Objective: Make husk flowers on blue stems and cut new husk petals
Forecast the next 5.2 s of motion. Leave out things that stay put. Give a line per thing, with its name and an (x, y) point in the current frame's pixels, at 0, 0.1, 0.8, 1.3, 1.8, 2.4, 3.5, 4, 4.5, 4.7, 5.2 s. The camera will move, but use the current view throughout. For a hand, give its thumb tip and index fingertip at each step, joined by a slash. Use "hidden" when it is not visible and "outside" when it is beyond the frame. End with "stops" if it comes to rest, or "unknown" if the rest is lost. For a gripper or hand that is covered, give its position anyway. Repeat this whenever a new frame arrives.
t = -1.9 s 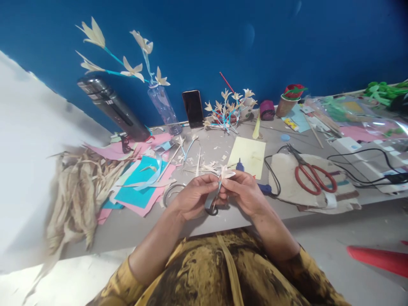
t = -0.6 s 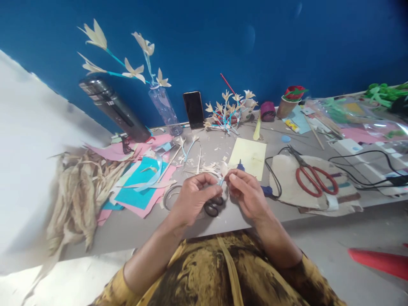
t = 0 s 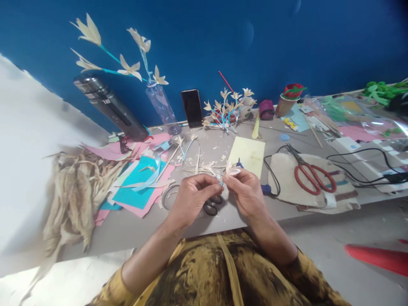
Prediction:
husk flower on light blue stem: (226, 176) (226, 176) (226, 176) (221, 178) (225, 177) (225, 177) (237, 170) (236, 171) (266, 166) (266, 167) (235, 173)
left hand: (224, 186)/(221, 189) (224, 186)/(221, 189) (223, 187)/(221, 191) (223, 186)/(219, 193) (220, 187)/(220, 193) (220, 189)/(219, 196) (176, 168)/(179, 176) (211, 183)/(216, 162) (171, 154)/(176, 157) (150, 158)/(153, 155) (215, 181)/(221, 184)
right hand: (222, 177)/(228, 181) (222, 176)/(229, 181) (220, 180)/(227, 186) (220, 185)/(215, 182) (218, 182)/(223, 189) (216, 184)/(220, 191) (231, 170)/(234, 180) (230, 177)/(227, 184) (263, 167)/(261, 175) (266, 168)/(263, 176) (231, 180)/(230, 189)

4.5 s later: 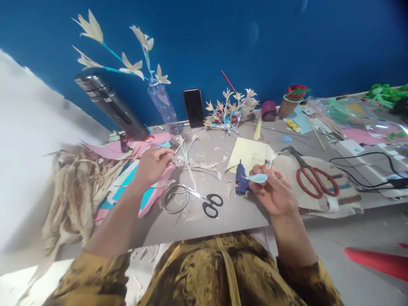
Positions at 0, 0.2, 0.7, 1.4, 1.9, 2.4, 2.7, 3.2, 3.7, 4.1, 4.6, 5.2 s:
husk flower on light blue stem: (268, 168) (269, 169) (237, 175) (235, 177) (239, 177) (238, 180) (239, 182) (237, 179) (239, 177) (235, 176) (239, 177) (237, 179)
left hand: (172, 154)/(176, 157) (150, 158)/(153, 155) (217, 183)/(222, 186) (220, 188)/(214, 198) (225, 195)/(218, 207) (225, 194)/(212, 198) (224, 193)/(215, 198) (222, 193)/(212, 198) (224, 194)/(219, 199) (220, 193)/(218, 197) (215, 192)/(214, 189) (223, 194)/(217, 195)
right hand: (265, 170)/(263, 178) (268, 170)/(265, 178) (232, 183)/(231, 191) (228, 180)/(235, 191) (234, 179)/(239, 192) (228, 183)/(231, 197) (228, 181)/(238, 198) (230, 185)/(223, 185) (228, 178)/(236, 191) (222, 186)/(225, 197) (229, 182)/(231, 193) (225, 186)/(228, 198)

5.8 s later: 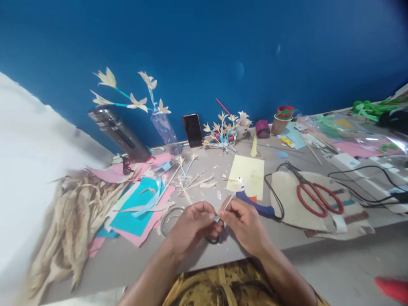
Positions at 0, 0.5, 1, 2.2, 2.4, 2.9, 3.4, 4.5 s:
husk flower on light blue stem: (230, 201) (230, 197) (228, 198) (232, 178) (236, 175) (241, 177) (242, 178) (238, 179)
blue hot glue gun: (249, 202) (249, 202) (249, 202) (297, 188) (270, 207) (258, 205) (257, 204) (250, 202)
left hand: (218, 214)/(214, 218) (220, 211)/(215, 216) (218, 202)/(211, 206) (231, 187)/(224, 191) (230, 187)/(226, 191) (232, 187)/(228, 191) (229, 188)/(226, 190) (228, 192)/(222, 196)
right hand: (220, 210)/(224, 222) (222, 202)/(228, 216) (230, 201)/(229, 199) (295, 200)/(282, 192) (282, 222)/(264, 213) (265, 217)/(254, 209) (265, 216)/(256, 212) (250, 207)/(250, 195)

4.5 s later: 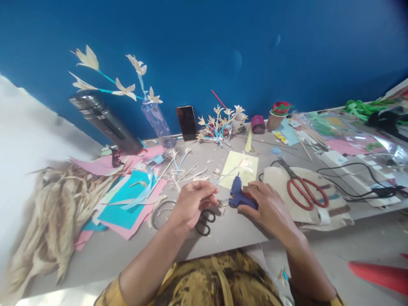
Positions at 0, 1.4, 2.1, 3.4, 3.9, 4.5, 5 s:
husk flower on light blue stem: (229, 173) (251, 183) (245, 187) (236, 189) (235, 181) (217, 181) (225, 177)
left hand: (219, 186)/(214, 190) (215, 198)/(220, 202) (225, 206)/(223, 214) (219, 207)/(219, 216) (190, 203)/(191, 213) (203, 203)/(203, 211) (197, 210)/(199, 218)
right hand: (240, 201)/(242, 190) (241, 183)/(244, 196) (234, 188)/(239, 203) (223, 191)/(235, 206) (224, 181)/(235, 196) (206, 184)/(218, 199) (216, 175)/(226, 191)

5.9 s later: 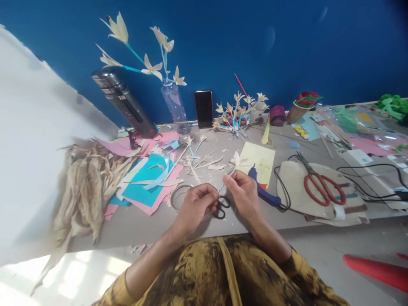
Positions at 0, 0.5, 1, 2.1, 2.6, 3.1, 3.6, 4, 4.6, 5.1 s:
husk flower on light blue stem: (230, 173) (233, 176) (234, 177) (246, 171) (235, 170) (226, 166) (226, 167) (227, 168) (222, 171) (222, 174)
left hand: (220, 193)/(217, 201) (217, 200)/(219, 203) (217, 201)/(220, 205) (210, 200)/(215, 193) (201, 190)/(204, 195) (208, 180)/(211, 187) (217, 185)/(215, 189) (211, 183)/(213, 186) (210, 185)/(210, 191) (207, 185)/(208, 193)
right hand: (224, 176)/(227, 186) (226, 179)/(232, 190) (227, 178)/(235, 190) (235, 170)/(244, 186) (229, 167)/(238, 184) (221, 166)/(230, 181) (220, 166)/(229, 180) (220, 166)/(229, 181) (217, 174)/(216, 180) (221, 175)/(216, 176)

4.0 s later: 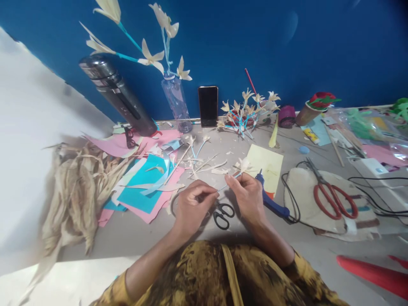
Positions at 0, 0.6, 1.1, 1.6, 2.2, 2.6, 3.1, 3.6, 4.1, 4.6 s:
husk flower on light blue stem: (235, 178) (235, 190) (244, 208) (240, 214) (249, 223) (259, 227) (274, 184) (216, 166) (215, 163) (226, 162)
left hand: (217, 193)/(218, 196) (215, 195)/(215, 203) (213, 196)/(213, 204) (217, 202)/(213, 208) (219, 203)/(215, 210) (219, 204)/(220, 214) (140, 197)/(145, 192) (178, 170)/(178, 183) (194, 155)/(190, 159) (205, 121)/(198, 110)
right hand: (227, 175)/(236, 191) (224, 184)/(222, 190) (228, 186)/(222, 185) (215, 201)/(216, 200) (223, 200)/(220, 203) (231, 190)/(230, 198) (246, 172)/(246, 182) (219, 174)/(222, 184) (218, 180)/(219, 187) (225, 171)/(222, 175)

